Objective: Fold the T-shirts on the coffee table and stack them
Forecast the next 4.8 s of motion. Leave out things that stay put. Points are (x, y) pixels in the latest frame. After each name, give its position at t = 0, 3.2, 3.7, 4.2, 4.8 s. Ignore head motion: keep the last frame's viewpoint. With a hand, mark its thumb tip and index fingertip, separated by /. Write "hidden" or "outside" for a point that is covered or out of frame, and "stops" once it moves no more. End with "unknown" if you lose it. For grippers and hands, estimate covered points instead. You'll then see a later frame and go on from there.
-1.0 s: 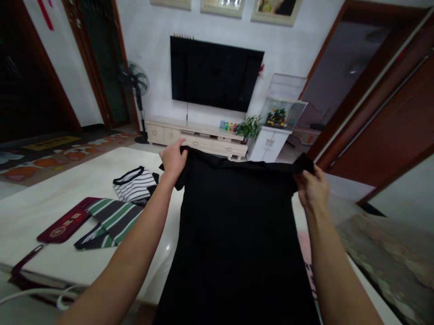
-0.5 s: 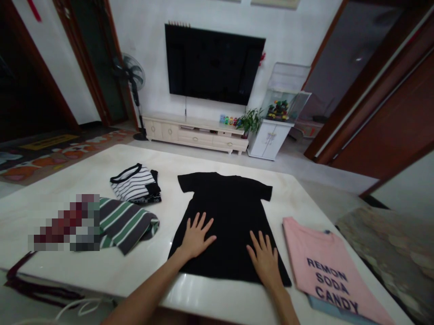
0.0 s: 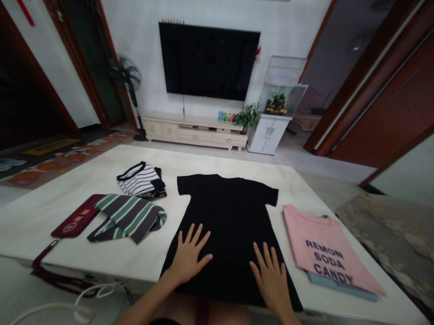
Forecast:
black T-shirt with colorful print: (229, 230) (239, 227) (238, 225) (239, 221) (226, 224)
left hand: (210, 253)/(211, 231) (227, 185)/(222, 177) (220, 204)/(218, 194) (221, 206)/(221, 196) (221, 206)/(221, 197)

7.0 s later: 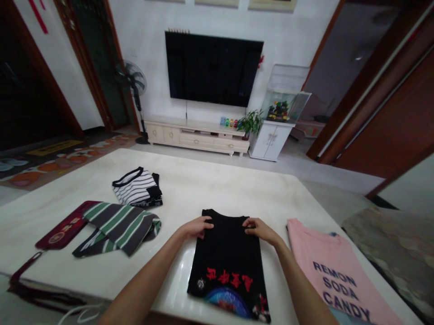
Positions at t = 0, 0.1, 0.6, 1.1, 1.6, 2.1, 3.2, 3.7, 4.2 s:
black T-shirt with colorful print: (228, 262) (229, 259) (225, 251) (249, 222) (224, 265) (236, 276) (232, 300) outside (339, 271)
left hand: (218, 227)/(216, 224) (214, 224)/(213, 221) (210, 214)/(209, 212) (211, 205)/(218, 193) (245, 310)/(248, 278) (214, 252)/(214, 244) (201, 268)/(198, 248) (239, 295)/(229, 252) unknown
right hand: (246, 230)/(243, 227) (246, 227)/(242, 223) (241, 216)/(242, 212) (284, 229)/(282, 222) (251, 239)/(243, 231) (248, 295)/(246, 286) (261, 281)/(264, 272) (285, 286)/(281, 280) (372, 274)/(373, 270)

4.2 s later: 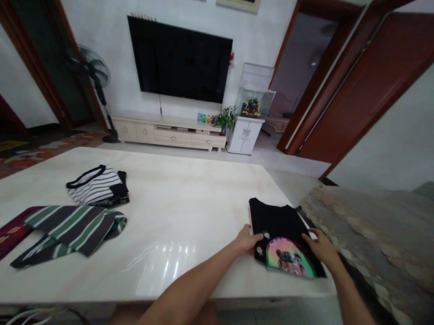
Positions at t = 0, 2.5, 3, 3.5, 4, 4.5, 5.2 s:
green and gray striped T-shirt: (75, 229) (79, 229) (72, 227) (163, 249) (171, 242) (182, 280) (202, 243)
right hand: (305, 234)/(307, 231) (90, 257)/(83, 259) (84, 231)/(82, 232) (205, 220)/(209, 218) (156, 271)/(172, 244) (198, 216)/(205, 214) (246, 159)/(238, 159)

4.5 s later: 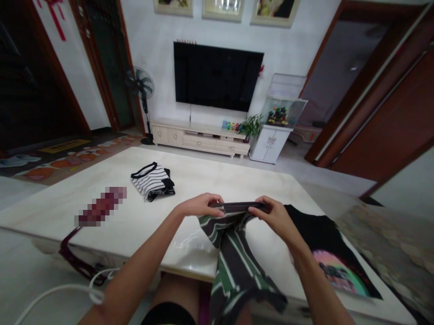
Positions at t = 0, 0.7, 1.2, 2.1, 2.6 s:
green and gray striped T-shirt: (237, 257) (255, 230) (233, 231) (227, 236) (223, 228)
left hand: (223, 216)/(223, 212) (226, 200)/(231, 196) unknown
right hand: (250, 208)/(254, 208) (295, 165)/(287, 164) (185, 243)/(181, 235) (250, 211)/(249, 207) (253, 202)/(253, 198)

